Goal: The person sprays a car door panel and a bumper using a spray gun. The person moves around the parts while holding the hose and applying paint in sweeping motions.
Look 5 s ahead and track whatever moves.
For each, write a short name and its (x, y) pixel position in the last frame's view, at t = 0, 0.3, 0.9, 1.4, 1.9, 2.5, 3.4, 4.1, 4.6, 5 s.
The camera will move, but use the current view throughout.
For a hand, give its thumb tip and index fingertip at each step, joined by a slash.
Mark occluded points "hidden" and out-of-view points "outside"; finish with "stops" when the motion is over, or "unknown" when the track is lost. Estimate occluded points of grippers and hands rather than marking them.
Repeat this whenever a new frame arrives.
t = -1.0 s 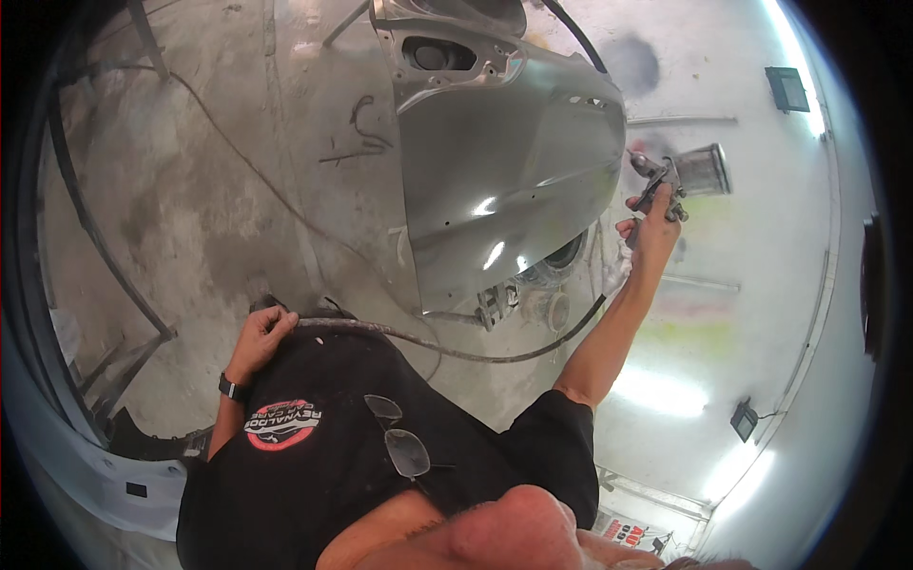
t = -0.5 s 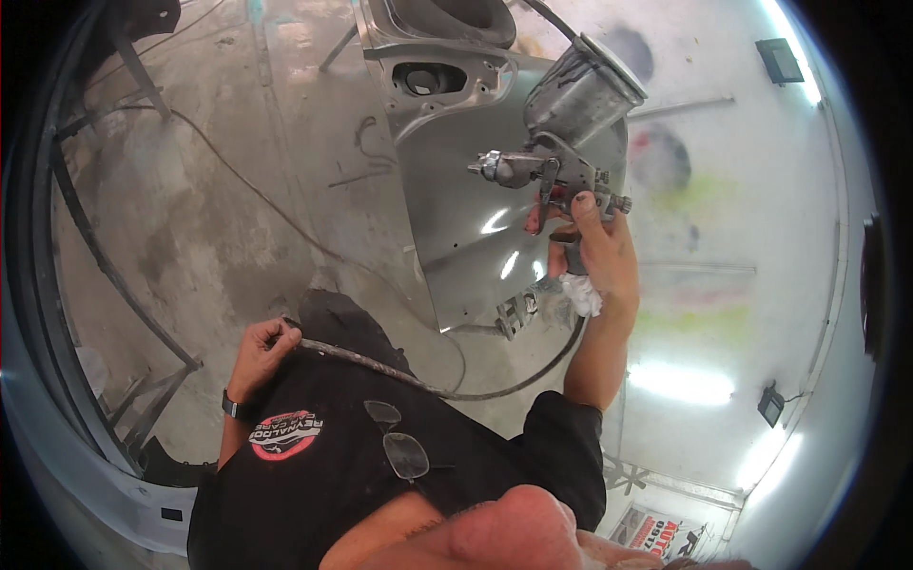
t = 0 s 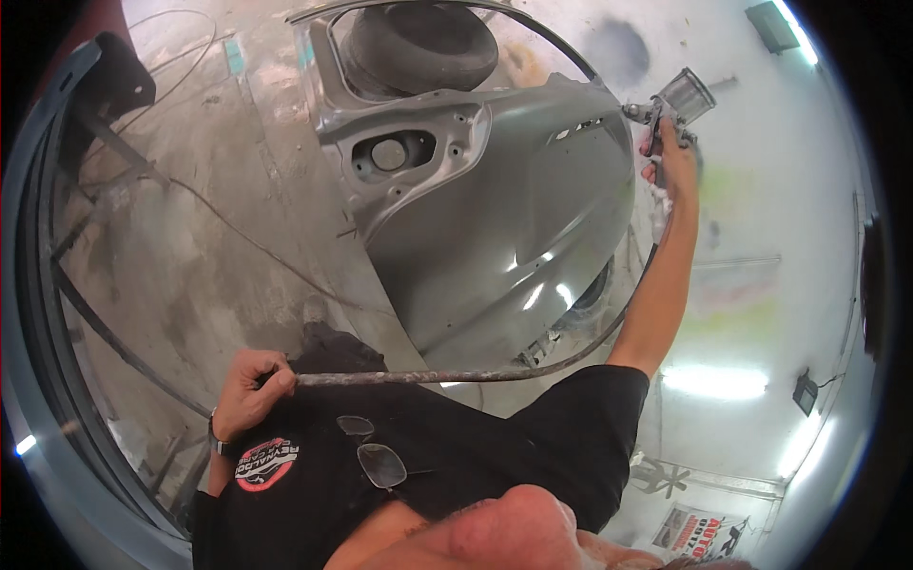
metal spray gun with paint cup: (665, 111) (672, 99) (571, 97) (570, 100) (442, 230) (462, 173) (533, 86) outside outside (306, 9)
paint-stained air hose: (399, 378) (375, 343) (290, 310) (260, 295) (224, 290) (187, 216) (225, 46) outside outside outside
left hand: (291, 370)/(286, 389) (260, 330)/(255, 350) (236, 255)/(228, 268) (214, 243)/(209, 254) (198, 223)/(190, 234) (171, 181)/(168, 195) (230, 17)/(220, 28) outside outside outside
right hand: (664, 116)/(650, 135) (660, 100)/(651, 124) (556, 124)/(555, 149) (545, 130)/(556, 159) (392, 292)/(422, 294) (443, 227)/(433, 246) (481, 77)/(459, 130) outside outside (264, 6)/(264, 24)

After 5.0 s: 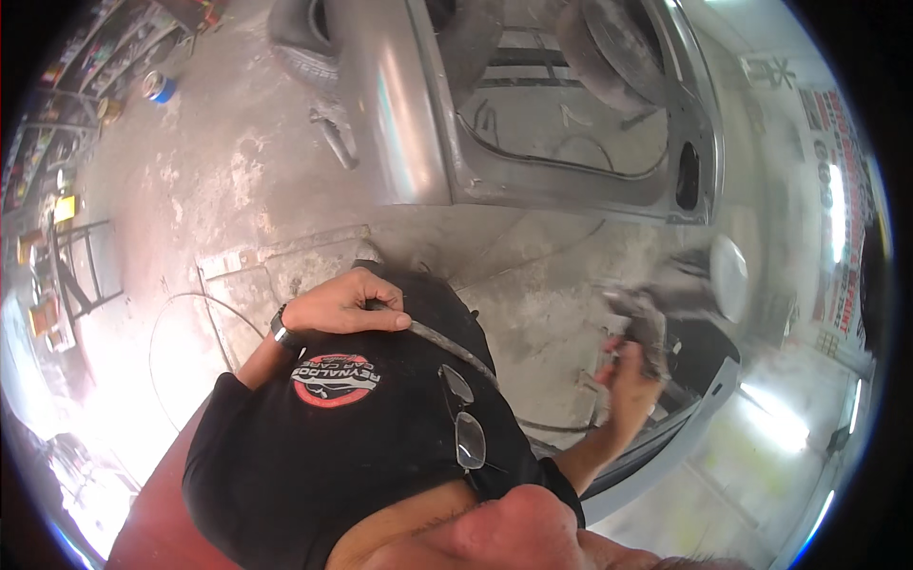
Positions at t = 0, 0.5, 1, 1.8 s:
metal spray gun with paint cup: (656, 305) (708, 280) (794, 194) (709, 311)
paint-stained air hose: (456, 351) (469, 355) (470, 304) (481, 328)
left hand: (405, 322)/(391, 323) (408, 317)/(398, 321) (381, 281)/(378, 296) (424, 297)/(408, 310)
right hand: (632, 340)/(628, 332) (686, 321)/(689, 314) (785, 206)/(763, 214) (688, 326)/(677, 320)

